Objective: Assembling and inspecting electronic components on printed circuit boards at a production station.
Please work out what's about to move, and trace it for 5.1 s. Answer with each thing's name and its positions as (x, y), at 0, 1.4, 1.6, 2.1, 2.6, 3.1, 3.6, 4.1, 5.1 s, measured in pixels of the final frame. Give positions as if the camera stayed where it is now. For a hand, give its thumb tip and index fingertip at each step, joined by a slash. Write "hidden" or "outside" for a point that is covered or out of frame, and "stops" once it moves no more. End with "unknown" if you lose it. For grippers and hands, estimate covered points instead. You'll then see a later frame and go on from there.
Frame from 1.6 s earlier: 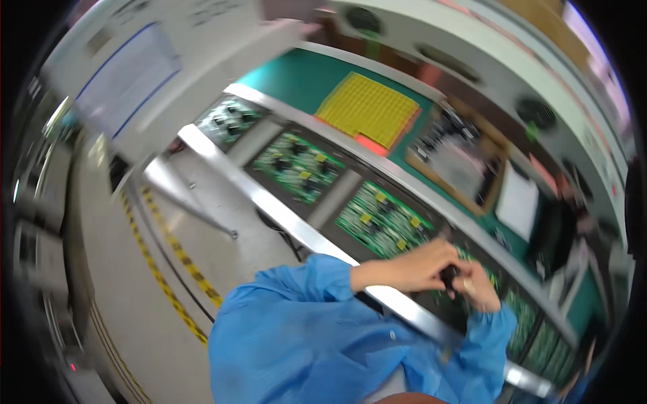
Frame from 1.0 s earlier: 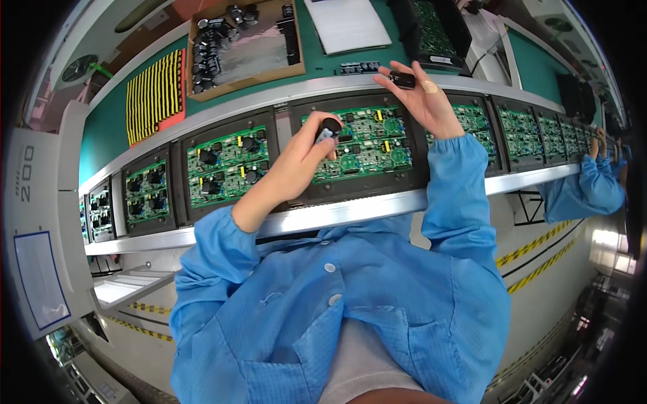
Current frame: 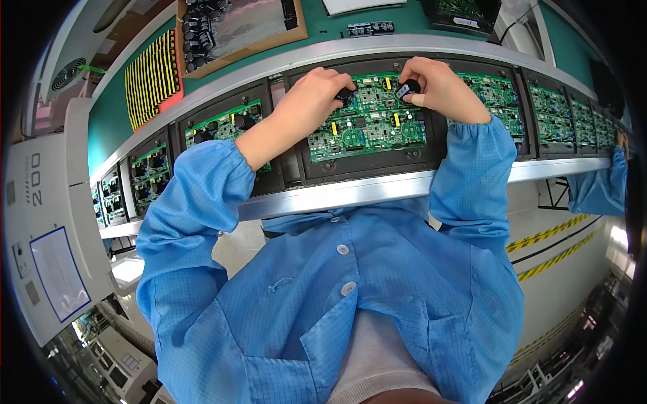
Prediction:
large black cylindrical capacitor: hidden hidden hidden hidden hidden (288, 21) (289, 20) (308, 104) (344, 130)
large black cylindrical capacitor: hidden hidden hidden hidden hidden hidden outside (317, 74) (417, 130)
left hand: (338, 105)/(350, 86) (338, 109)/(349, 90) (336, 108)/(346, 90) (285, 25)/(303, 15) (287, 25)/(306, 15) (278, 28)/(295, 13) (280, 27)/(293, 11) (312, 80)/(320, 72) (345, 149)/(356, 124)
right hand: (408, 96)/(407, 78) (407, 65)/(409, 56) (416, 52)/(415, 41) (406, 57)/(407, 48) (406, 60)/(405, 54) (402, 66)/(401, 61) (408, 69)/(406, 63) (379, 98)/(369, 54) (432, 144)/(416, 127)

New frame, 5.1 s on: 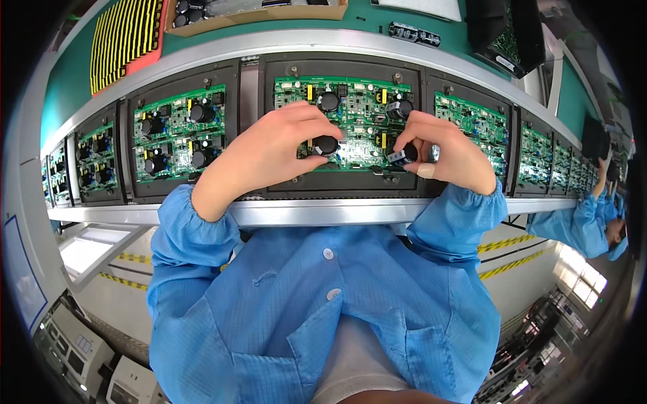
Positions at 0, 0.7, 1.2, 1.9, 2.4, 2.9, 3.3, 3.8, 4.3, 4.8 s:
tiny green component: hidden hidden hidden hidden hidden hidden hidden (518, 119) (493, 148) (493, 146)
left hand: (318, 160)/(338, 136) (316, 164)/(338, 149) (317, 160)/(336, 148) (327, 149)/(340, 142) (353, 134)/(352, 132) (355, 125)/(351, 123) (368, 139)/(405, 122) (97, 402)/outside (67, 332)/(77, 334) (67, 299)/(73, 297)
right hand: (413, 169)/(401, 150) (408, 173)/(402, 152) (405, 170)/(403, 149) (544, 55)/(541, 46) (501, 32)/(501, 24) (500, 33)/(503, 22) (507, 34)/(511, 30) (521, 125)/(521, 115) (493, 155)/(497, 148) (493, 153)/(497, 146)

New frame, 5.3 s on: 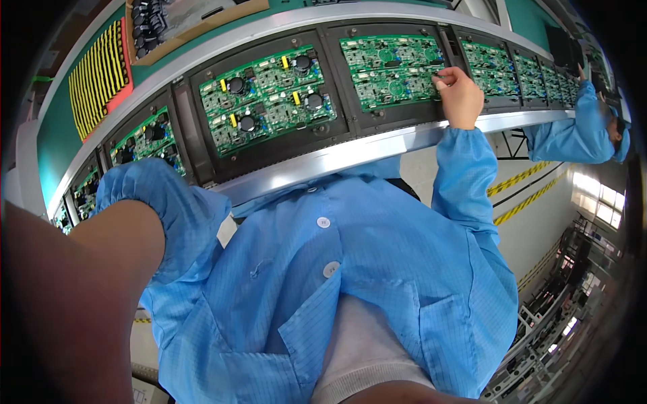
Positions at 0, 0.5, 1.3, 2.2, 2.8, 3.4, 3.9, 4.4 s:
tiny green component: hidden hidden hidden outside (350, 83) (345, 97) (393, 81) (394, 83)
left hand: (75, 252)/(75, 243) (111, 248)/(105, 235) (111, 198)/(98, 181) (212, 63)/(189, 34) (347, 86)/(354, 54) (339, 105)/(336, 93) (77, 293)/(40, 249) (63, 259)/(28, 221)
right hand: (436, 77)/(442, 75) outside outside outside (369, 82)/(357, 94) (348, 102)/(349, 92) (399, 86)/(400, 79) (396, 90)/(400, 80)

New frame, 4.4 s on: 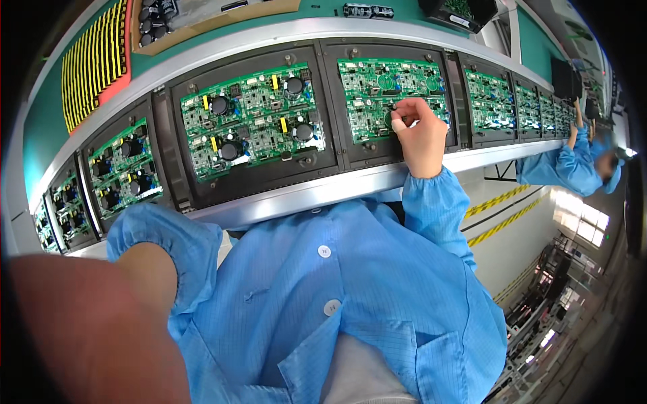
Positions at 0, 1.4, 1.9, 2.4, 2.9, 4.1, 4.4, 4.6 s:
tiny green component: (392, 108) (413, 103) hidden hidden hidden hidden hidden hidden
flat black rectangular components: hidden hidden outside outside (397, 65) hidden hidden hidden
flat black rectangular components: hidden hidden outside outside (448, 20) (443, 100) (440, 104) (449, 107)
right hand: (394, 116)/(400, 106) (419, 102)/(425, 99) outside outside (451, 28)/(448, 13) (446, 109)/(446, 99) (442, 111)/(441, 100) (454, 112)/(452, 102)

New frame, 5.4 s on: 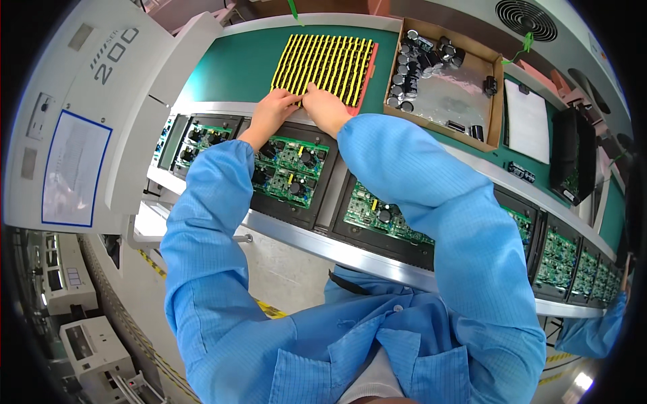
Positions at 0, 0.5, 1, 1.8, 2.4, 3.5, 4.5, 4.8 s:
yellow and black transformer: (294, 102) (295, 104) (429, 139) (476, 205) stops
yellow and black transformer: hidden hidden (418, 138) (472, 204) (475, 227) (475, 236) stops
yellow and black transformer: hidden (317, 98) (523, 219) (513, 219) stops
yellow and black transformer: hidden (324, 98) (527, 221) (515, 221) (514, 221) (506, 248) stops
large black cylindrical capacitor: (456, 126) (456, 126) (456, 126) (456, 126) (456, 126) (456, 126) (475, 128) (492, 196)
large black cylindrical capacitor: (477, 132) (477, 132) (477, 132) (477, 132) (477, 132) (477, 132) (477, 132) (503, 160)
left hand: (295, 109)/(298, 98) (295, 111)/(298, 99) (421, 145)/(430, 128) (472, 208)/(477, 203) (471, 236)/(478, 229) (469, 217)/(480, 217) (478, 140)/(480, 125) (485, 206)/(499, 197)
right hand: (308, 109)/(308, 103) (327, 104)/(324, 89) (524, 227)/(525, 211) (511, 224)/(514, 211) (511, 222)/(514, 211) (506, 255)/(511, 243) (528, 191)/(531, 177) (478, 123)/(479, 121)

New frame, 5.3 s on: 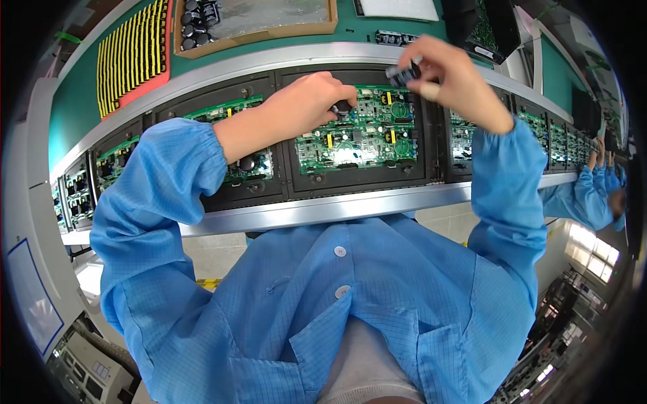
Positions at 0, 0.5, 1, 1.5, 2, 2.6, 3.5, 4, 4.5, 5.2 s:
large black cylindrical capacitor: (403, 74) (407, 111) (405, 110) (405, 111) (404, 105) stops
large black cylindrical capacitor: hidden hidden hidden hidden (209, 33) (210, 27) (336, 144) (342, 147) (339, 146) hidden
large black cylindrical capacitor: hidden hidden hidden hidden outside outside (408, 144) (407, 146) (405, 145) (401, 143)
left hand: (329, 117)/(348, 103) (333, 113)/(352, 106) (331, 110)/(348, 104) (260, 24)/(279, 13) (196, 23)/(209, 16) (198, 33)/(216, 14) (337, 156)/(350, 137) (337, 157)/(350, 138) (332, 155)/(350, 140) (332, 158)/(349, 142)
right hand: (412, 82)/(404, 64) (413, 118)/(404, 102) (412, 118)/(399, 103) (412, 119)/(401, 101) outside (378, 4)/outside (409, 155)/(404, 136) (407, 154)/(403, 135) (405, 153)/(402, 133) (398, 155)/(397, 135)

